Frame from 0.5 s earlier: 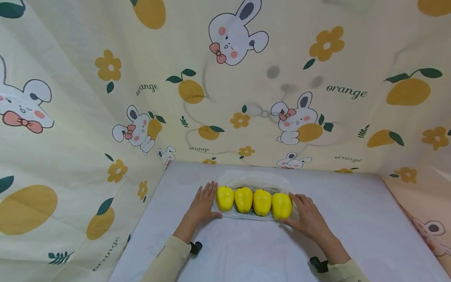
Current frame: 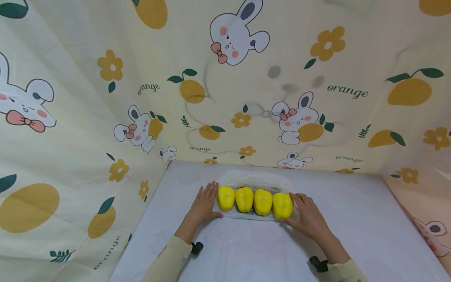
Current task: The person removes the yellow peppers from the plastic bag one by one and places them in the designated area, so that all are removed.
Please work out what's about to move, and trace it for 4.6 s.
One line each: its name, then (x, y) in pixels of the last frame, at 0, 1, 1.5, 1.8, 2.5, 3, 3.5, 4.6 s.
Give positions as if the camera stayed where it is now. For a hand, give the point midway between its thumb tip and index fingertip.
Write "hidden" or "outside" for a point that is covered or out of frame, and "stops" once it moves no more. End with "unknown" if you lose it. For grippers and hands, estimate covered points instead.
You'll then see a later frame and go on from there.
yellow pepper: (283, 206) (289, 201) (299, 198) (304, 195) (309, 190) (310, 189) (309, 190) (307, 190)
right hand: (290, 207) (298, 203) (307, 199) (311, 196) (316, 191) stops

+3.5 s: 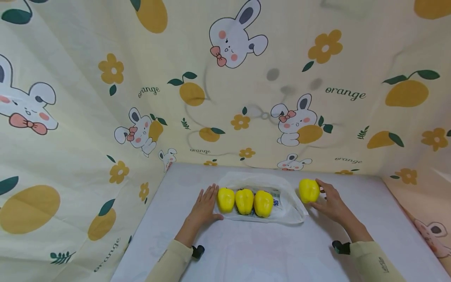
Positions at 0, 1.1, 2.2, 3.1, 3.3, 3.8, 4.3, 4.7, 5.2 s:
right hand: (316, 192) (314, 192) (307, 191) (286, 200) (282, 203) (275, 203) (271, 205) stops

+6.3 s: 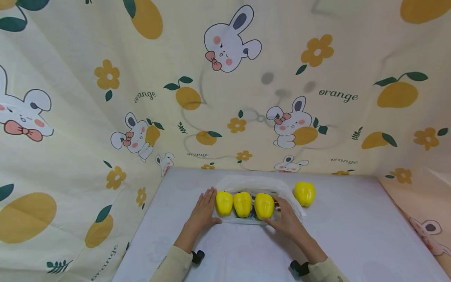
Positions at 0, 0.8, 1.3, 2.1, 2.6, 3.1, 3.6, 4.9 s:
yellow pepper: (264, 206) (269, 203) (273, 203) (281, 199) (288, 197) (296, 195) (304, 192) (325, 190)
right hand: (271, 207) (277, 205) (280, 203) (288, 200) (296, 198) (304, 196) (312, 194) (333, 192)

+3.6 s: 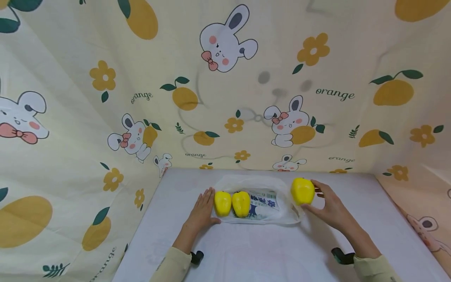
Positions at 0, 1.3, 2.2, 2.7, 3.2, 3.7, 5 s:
yellow pepper: (302, 191) (324, 189) (326, 193) (325, 194) stops
right hand: (310, 193) (331, 190) stops

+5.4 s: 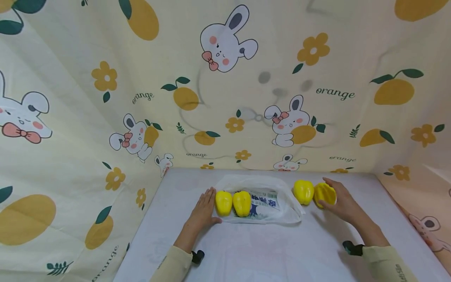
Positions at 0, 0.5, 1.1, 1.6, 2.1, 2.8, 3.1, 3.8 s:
right hand: (324, 191) (312, 191) (294, 196) (280, 201) (269, 203) (255, 203) (252, 203) (249, 203)

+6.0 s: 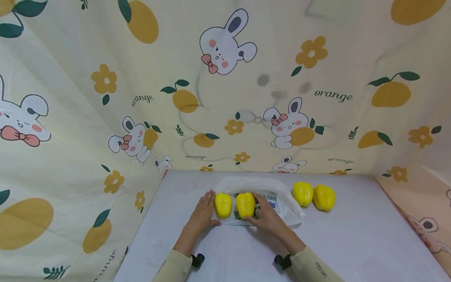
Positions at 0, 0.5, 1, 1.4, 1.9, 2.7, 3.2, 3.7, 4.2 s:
yellow pepper: (245, 205) (249, 204) (255, 202) (264, 203) (273, 202) (288, 200) (302, 197) (324, 196) (338, 196)
right hand: (252, 205) (255, 204) (261, 203) (270, 203) (280, 202) (295, 200) (310, 199) (331, 197) (345, 195)

